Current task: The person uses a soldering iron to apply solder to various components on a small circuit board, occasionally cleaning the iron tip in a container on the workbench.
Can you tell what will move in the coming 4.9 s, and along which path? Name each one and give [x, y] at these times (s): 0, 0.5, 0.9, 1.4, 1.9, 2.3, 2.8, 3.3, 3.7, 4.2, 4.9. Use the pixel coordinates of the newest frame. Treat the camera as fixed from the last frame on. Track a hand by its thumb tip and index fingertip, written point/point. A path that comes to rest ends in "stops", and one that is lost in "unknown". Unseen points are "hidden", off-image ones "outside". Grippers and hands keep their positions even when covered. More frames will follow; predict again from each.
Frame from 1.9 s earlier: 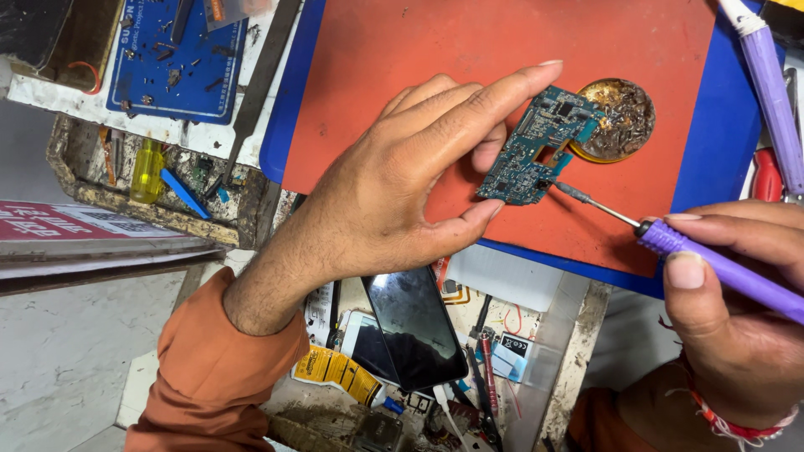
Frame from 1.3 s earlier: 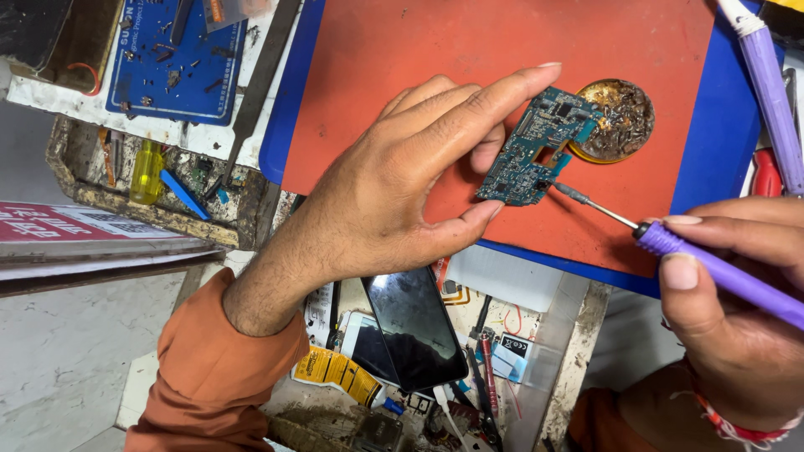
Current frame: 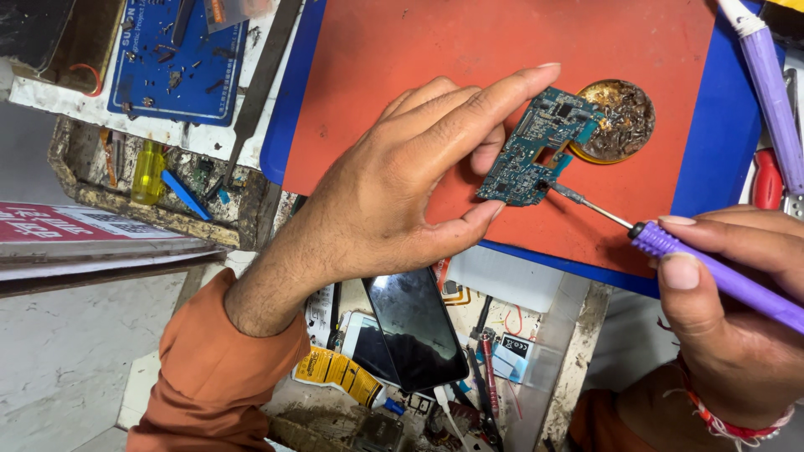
purple soldering iron: [688, 260] [683, 265] [674, 278] [681, 268] [671, 283] [668, 281] [651, 297] stops
right hand: [678, 259]/[693, 245] [653, 261]/[668, 234] [637, 271]/[666, 248] [648, 263]/[671, 240] [635, 264]/[658, 246] [627, 262]/[651, 244] [600, 287]/[629, 261] [602, 275]/[631, 251] [601, 279]/[628, 250] [606, 273]/[632, 247] [610, 271]/[636, 245]

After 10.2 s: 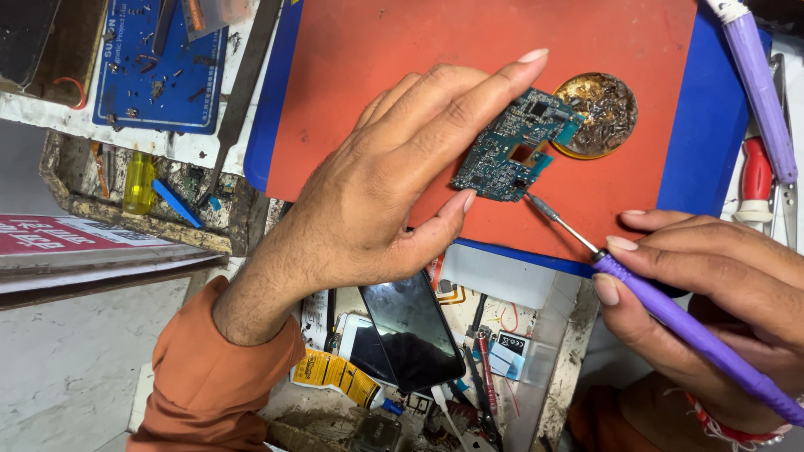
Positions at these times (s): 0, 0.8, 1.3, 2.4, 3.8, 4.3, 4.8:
small teal circuit board: [518, 144] [495, 165] [489, 165] [502, 172] [507, 176] stops
left hand: [461, 199]/[508, 72] [499, 167]/[484, 133] [458, 145]/[501, 92] [499, 208]/[535, 128] [504, 207]/[544, 127] [502, 211]/[541, 128] [508, 212]/[545, 127]

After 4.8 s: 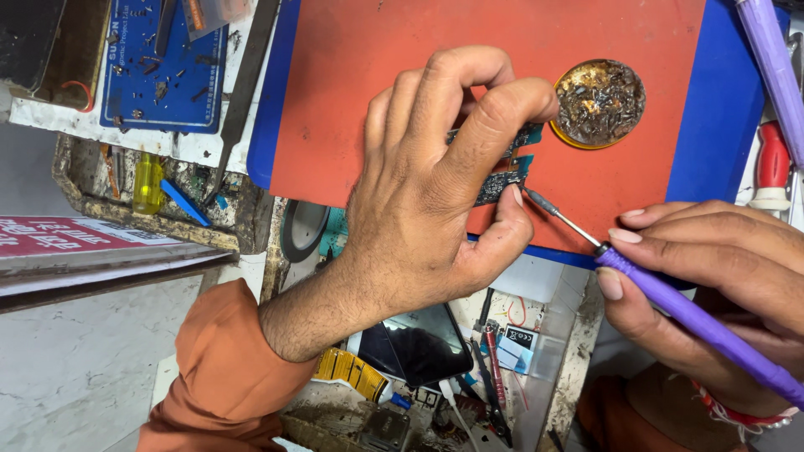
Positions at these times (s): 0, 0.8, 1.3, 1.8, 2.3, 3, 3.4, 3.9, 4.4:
right hand: [601, 264]/[631, 236] [600, 262]/[629, 233] [619, 262]/[651, 235] [606, 261]/[640, 231] [606, 260]/[641, 230] [601, 262]/[634, 230] stops

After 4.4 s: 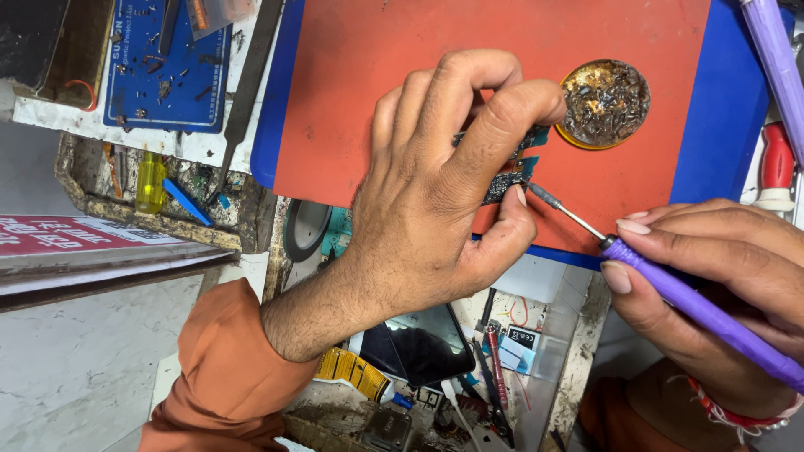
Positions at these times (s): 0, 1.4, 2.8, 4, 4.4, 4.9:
right hand: [604, 258]/[638, 228] [616, 254]/[646, 234] [608, 258]/[639, 229] [621, 254]/[647, 231] [622, 258]/[651, 229] [610, 259]/[639, 229]

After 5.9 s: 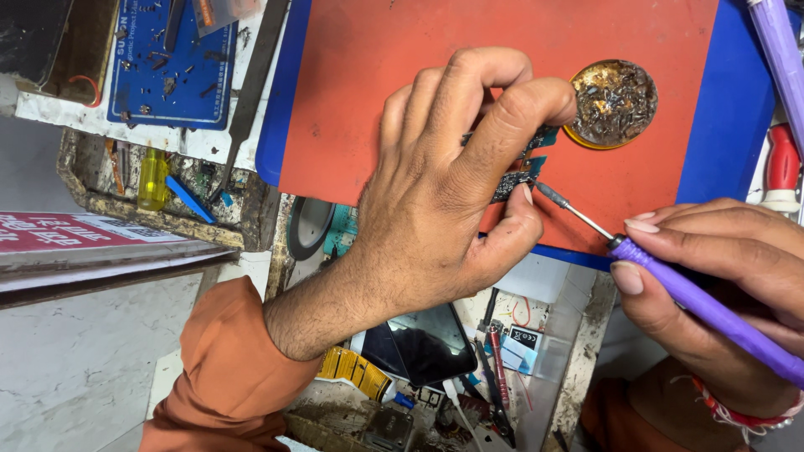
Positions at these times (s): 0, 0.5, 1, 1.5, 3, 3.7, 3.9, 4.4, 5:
right hand: [617, 256]/[646, 231] [631, 257]/[660, 235] [619, 259]/[650, 232] [617, 262]/[648, 234] [617, 264]/[649, 236] [617, 271]/[648, 238] [615, 272]/[646, 238] [610, 270]/[641, 235] [609, 270]/[639, 236]

